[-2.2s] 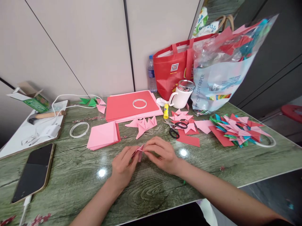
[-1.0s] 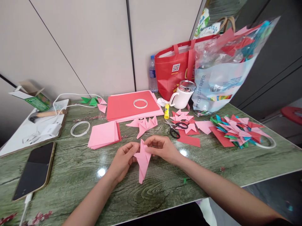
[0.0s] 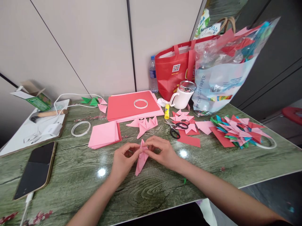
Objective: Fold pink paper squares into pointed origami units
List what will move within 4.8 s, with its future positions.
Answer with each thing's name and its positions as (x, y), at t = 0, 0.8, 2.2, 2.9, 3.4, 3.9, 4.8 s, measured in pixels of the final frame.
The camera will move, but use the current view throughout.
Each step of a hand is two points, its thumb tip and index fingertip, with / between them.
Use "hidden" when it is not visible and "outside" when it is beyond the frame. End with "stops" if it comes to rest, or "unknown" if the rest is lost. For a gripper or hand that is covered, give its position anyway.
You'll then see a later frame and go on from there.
pink folded origami unit: (142, 158) (141, 158) (145, 164) (143, 166) (142, 168) (144, 173) (142, 158)
left hand: (143, 149)/(142, 149) (143, 150)/(143, 153) (146, 153)/(149, 157) (146, 153)/(149, 158) (147, 154)/(147, 164) (152, 160)/(154, 174) (148, 154)/(152, 158)
right hand: (146, 151)/(141, 148) (144, 152)/(142, 149) (144, 149)/(147, 150) (145, 149)/(148, 152) (144, 152)/(145, 152) (143, 154)/(148, 158) (145, 151)/(144, 145)

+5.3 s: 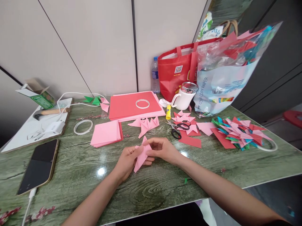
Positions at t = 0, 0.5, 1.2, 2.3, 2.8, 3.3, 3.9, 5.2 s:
pink folded origami unit: (143, 155) (143, 155) (142, 153) (141, 149) (143, 149) (145, 148) (144, 149) (147, 152)
pink folded origami unit: (145, 127) (145, 127) (145, 128) (138, 140) stops
left hand: (146, 147)/(151, 153) (147, 149)/(151, 151) (146, 148)/(145, 143) (137, 142)/(140, 146) (137, 151)/(146, 151) (139, 154)/(147, 154) (139, 152)/(146, 150) (144, 150)/(142, 144)
right hand: (146, 154)/(144, 146) (146, 158)/(142, 146) (157, 138)/(147, 132) (154, 147)/(147, 150) (148, 152)/(144, 147) (152, 151)/(148, 150) (149, 151)/(146, 150) (150, 145)/(149, 144)

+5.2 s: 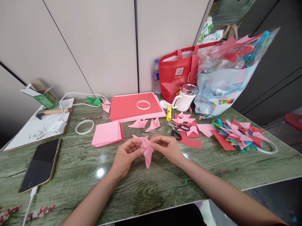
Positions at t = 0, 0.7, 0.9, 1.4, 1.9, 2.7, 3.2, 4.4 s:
pink folded origami unit: (148, 152) (146, 149) (146, 150) (144, 151) (143, 152) (143, 159) (126, 146) (138, 149)
left hand: (145, 150)/(143, 144) (143, 146)/(143, 144) (143, 147)/(143, 145) (142, 146)/(143, 148) (145, 148)/(143, 147) (146, 149)/(145, 149) (126, 135)/(124, 129) (125, 147)/(127, 140)
right hand: (150, 145)/(150, 144) (151, 146)/(146, 143) (150, 147)/(144, 144) (149, 148)/(144, 146) (147, 147)/(146, 145) (144, 152)/(145, 147) (148, 145)/(143, 142) (145, 154)/(140, 150)

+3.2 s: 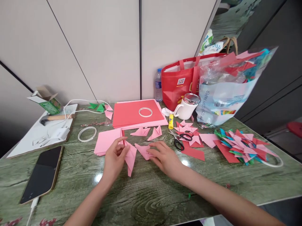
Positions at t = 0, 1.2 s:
pink folded origami unit: (130, 157) (141, 159)
left hand: (130, 146)/(127, 139) (129, 157)/(130, 149)
right hand: (151, 156)/(146, 152) (149, 164)/(143, 160)

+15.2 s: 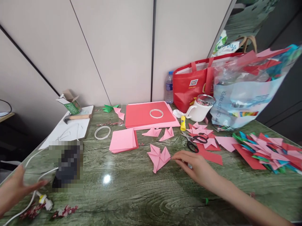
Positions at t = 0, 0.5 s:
right hand: (178, 160)/(171, 162) (156, 183)/(148, 184)

